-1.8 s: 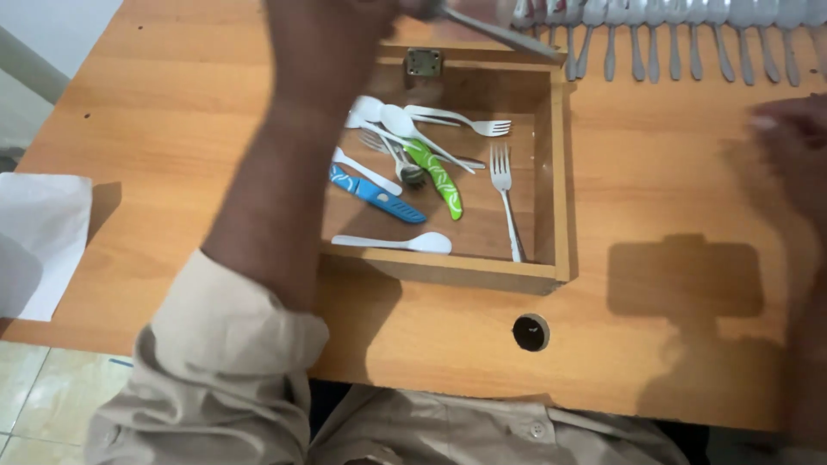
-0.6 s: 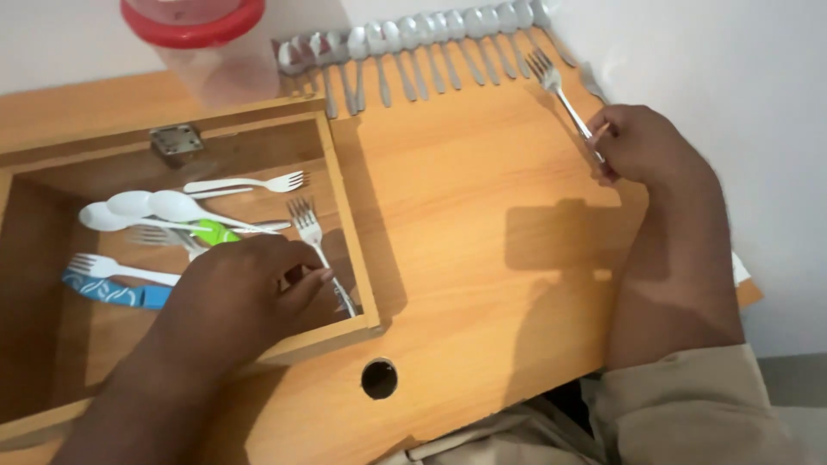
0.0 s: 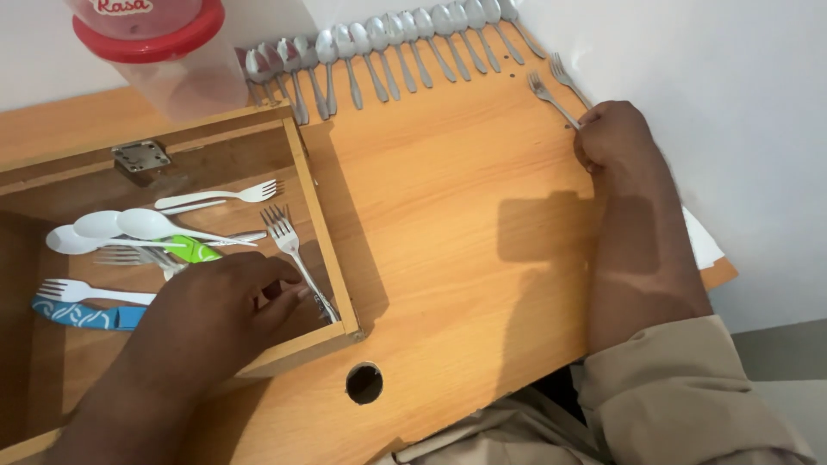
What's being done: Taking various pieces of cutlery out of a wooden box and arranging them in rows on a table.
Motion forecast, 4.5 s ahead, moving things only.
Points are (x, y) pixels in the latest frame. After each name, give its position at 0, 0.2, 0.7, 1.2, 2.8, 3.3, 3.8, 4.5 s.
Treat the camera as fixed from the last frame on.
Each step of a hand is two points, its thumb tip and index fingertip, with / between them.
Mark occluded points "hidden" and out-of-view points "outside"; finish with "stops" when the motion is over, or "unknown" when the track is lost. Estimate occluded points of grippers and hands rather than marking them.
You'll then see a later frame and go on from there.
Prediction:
metal fork: hidden hidden hidden hidden hidden (92, 215) (119, 171) (177, 260)
left hand: (293, 296)/(292, 290) (294, 298)/(292, 291) (292, 299)/(293, 290) (295, 300)/(292, 294) (69, 253)/(65, 249) (51, 200)/(30, 208) outside (103, 190)/(86, 184)

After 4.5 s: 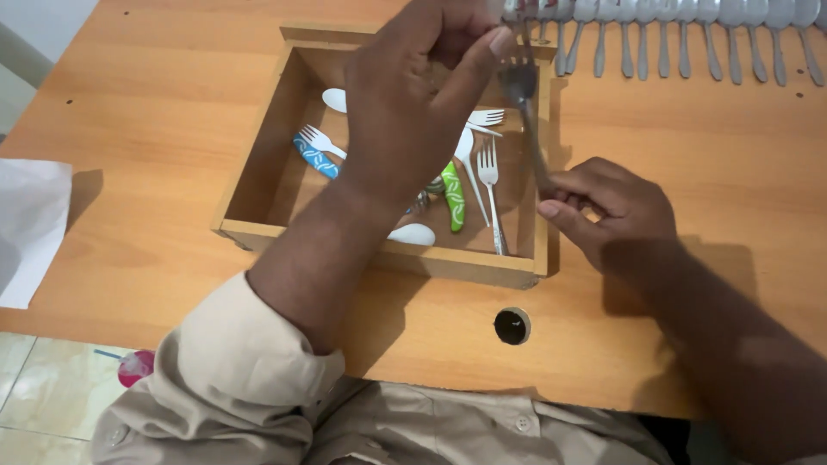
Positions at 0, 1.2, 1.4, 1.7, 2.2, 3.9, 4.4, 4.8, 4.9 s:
metal fork: (530, 123) outside outside outside outside outside stops
metal fork: (422, 138) (422, 138) (422, 138) (422, 138) (422, 138) (422, 191) (397, 199) (386, 152) (380, 125)
white plastic spoon: (431, 111) (431, 111) (431, 111) (431, 111) (431, 111) (431, 111) (431, 111) (431, 111) (417, 75)
left hand: (503, 41)/(493, 33) (507, 217)/(510, 202) (509, 218)/(510, 207) (501, 222)/(502, 208) (506, 223)/(506, 211) (420, 193)/(393, 186) (414, 223)/(384, 197) (357, 155)/(350, 153) (358, 120)/(401, 72)
right hand: (548, 212)/(546, 192) (823, 185)/outside outside outside outside unknown

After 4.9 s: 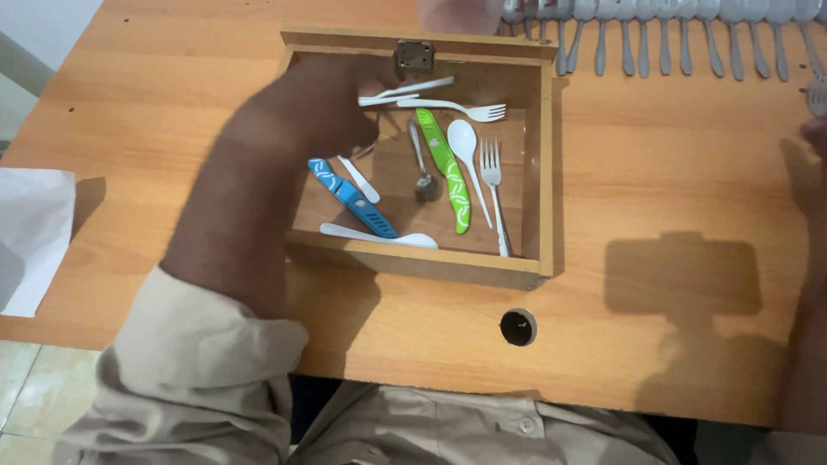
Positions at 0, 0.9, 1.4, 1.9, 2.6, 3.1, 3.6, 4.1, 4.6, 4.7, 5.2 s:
metal fork: (375, 139) (561, 127) (535, 150) (720, 111) (790, 122) outside outside outside stops
metal fork: (496, 195) (496, 195) (496, 195) (496, 195) (496, 195) (496, 195) (496, 195) (496, 195) (496, 195) (488, 202) (558, 82)
white plastic spoon: (411, 88) hidden hidden (382, 114) stops
left hand: (353, 135)/(394, 88) (486, 61)/(486, 82) (486, 100)/(480, 111) (490, 192)/(460, 209) (476, 229)/(451, 226) (467, 227)/(447, 233) (469, 227)/(447, 234) (469, 197)/(450, 201) (472, 163)/(460, 151) (466, 147)/(466, 144) outside/(430, 28)
right hand: (793, 139)/(804, 128) (601, 193)/(567, 166) (585, 202)/(574, 194) (712, 176)/(705, 172) (783, 179)/(775, 165) outside/(809, 164) outside/(813, 166) outside (780, 134)/(797, 128) (781, 128)/(798, 121) (610, 175)/(609, 131)

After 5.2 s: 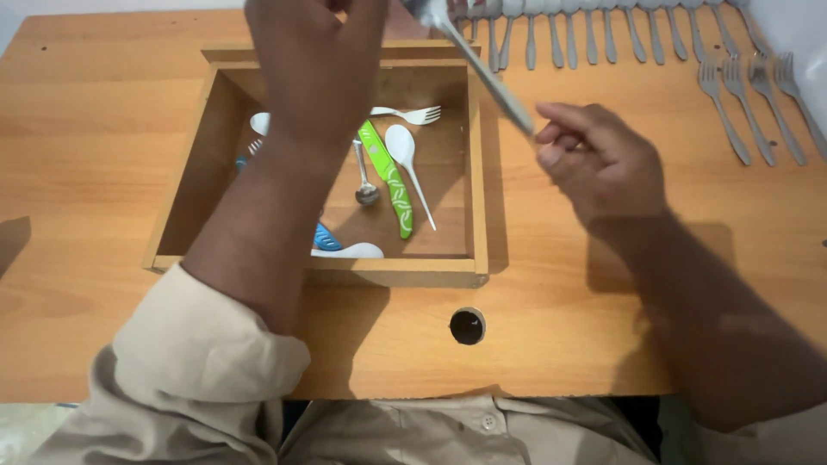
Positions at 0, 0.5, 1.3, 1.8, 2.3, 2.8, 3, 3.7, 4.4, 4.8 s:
metal fork: (476, 65) (507, 82) (645, 58) (694, 102) (694, 94) (708, 85) stops
cream plastic fork: (398, 114) (398, 114) (398, 114) (398, 114) (398, 114) (398, 114) (398, 114) (398, 114) (388, 99) (389, 103)
green patterned knife: (389, 177) (389, 177) (389, 177) (389, 177) (389, 177) (389, 177) (389, 177) (442, 173) (377, 161) (377, 161)
left hand: outside/(348, 19) (459, 87)/(466, 5) (435, 208)/(445, 199) (436, 215)/(444, 208) (431, 215)/(440, 206) (443, 224)/(432, 210) (442, 225)/(433, 211) (396, 196)/(418, 181) (357, 114)/(360, 125) (348, 124)/(368, 107)
right hand: (547, 153)/(541, 111) (539, 165)/(532, 150) (657, 132)/(657, 99) (717, 148)/(708, 140) (707, 138)/(701, 140) (731, 140)/(711, 135) (732, 139)/(711, 135) (728, 130)/(724, 123) (701, 108)/(705, 110) (691, 108)/(696, 110)

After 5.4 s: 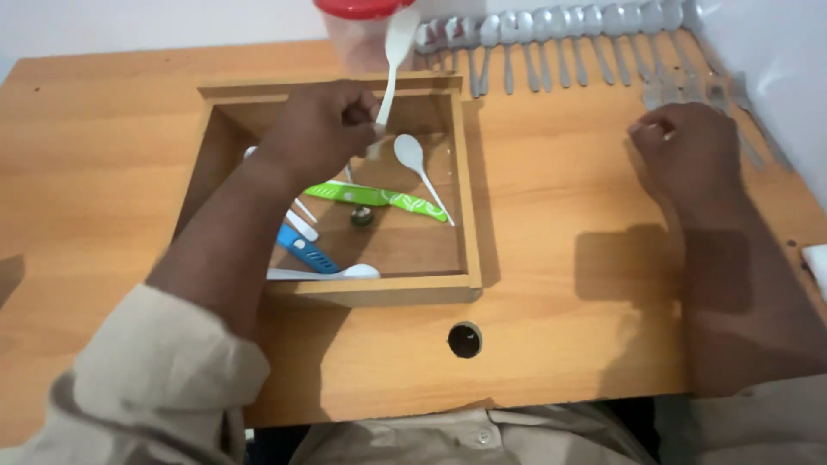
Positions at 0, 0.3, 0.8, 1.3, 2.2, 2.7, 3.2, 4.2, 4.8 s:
cream plastic fork: (392, 75) (461, 92) (518, 122) (589, 109) (645, 126) (645, 122) (646, 119) (640, 116) (640, 116)
white plastic fork: (298, 223) (298, 223) (298, 223) (298, 223) (298, 223) (298, 223) (298, 223) (294, 221) (442, 143)
left hand: (374, 135)/(373, 127) (466, 157)/(459, 147) (497, 184)/(498, 179) (444, 237)/(450, 209) (440, 239)/(447, 226) (443, 239)/(445, 231) (444, 241)/(442, 235) (260, 176)/(267, 146) (414, 85)/(401, 73)
right hand: (641, 131)/(647, 123) (560, 162)/(553, 152) (505, 212)/(505, 194) (601, 165)/(589, 157) (649, 170)/(650, 156) (654, 164)/(654, 153) (657, 160)/(656, 151) (650, 122)/(664, 118) (510, 185)/(523, 159)

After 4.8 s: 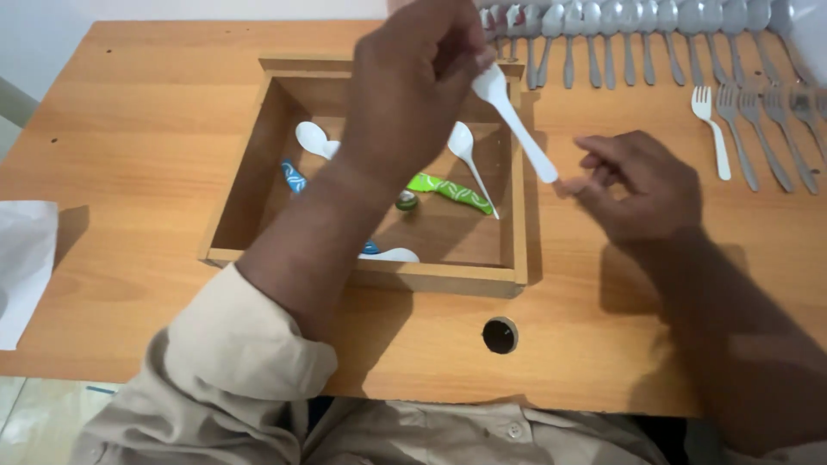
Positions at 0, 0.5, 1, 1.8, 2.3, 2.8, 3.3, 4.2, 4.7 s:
white plastic fork: (513, 120) (548, 132) (755, 60) (725, 107) (727, 108) (735, 102) (682, 115) stops
white plastic spoon: (360, 160) (360, 160) (360, 160) (360, 160) (360, 160) (360, 160) (360, 160) (432, 74) (530, 141)
left hand: (484, 61)/(475, 47) (511, 83)/(501, 78) (496, 201)/(495, 192) (487, 214)/(483, 208) (482, 219)/(479, 217) (479, 228)/(474, 226) (307, 128)/(339, 119) (353, 61)/(364, 55) (479, 124)/(485, 108)
right hand: (566, 176)/(585, 149) (573, 177)/(579, 160) (724, 129)/(727, 128) (710, 156)/(711, 166) (694, 153)/(716, 165) (691, 143)/(709, 156) (666, 146)/(689, 162) (617, 151)/(621, 128) (581, 171)/(584, 153)

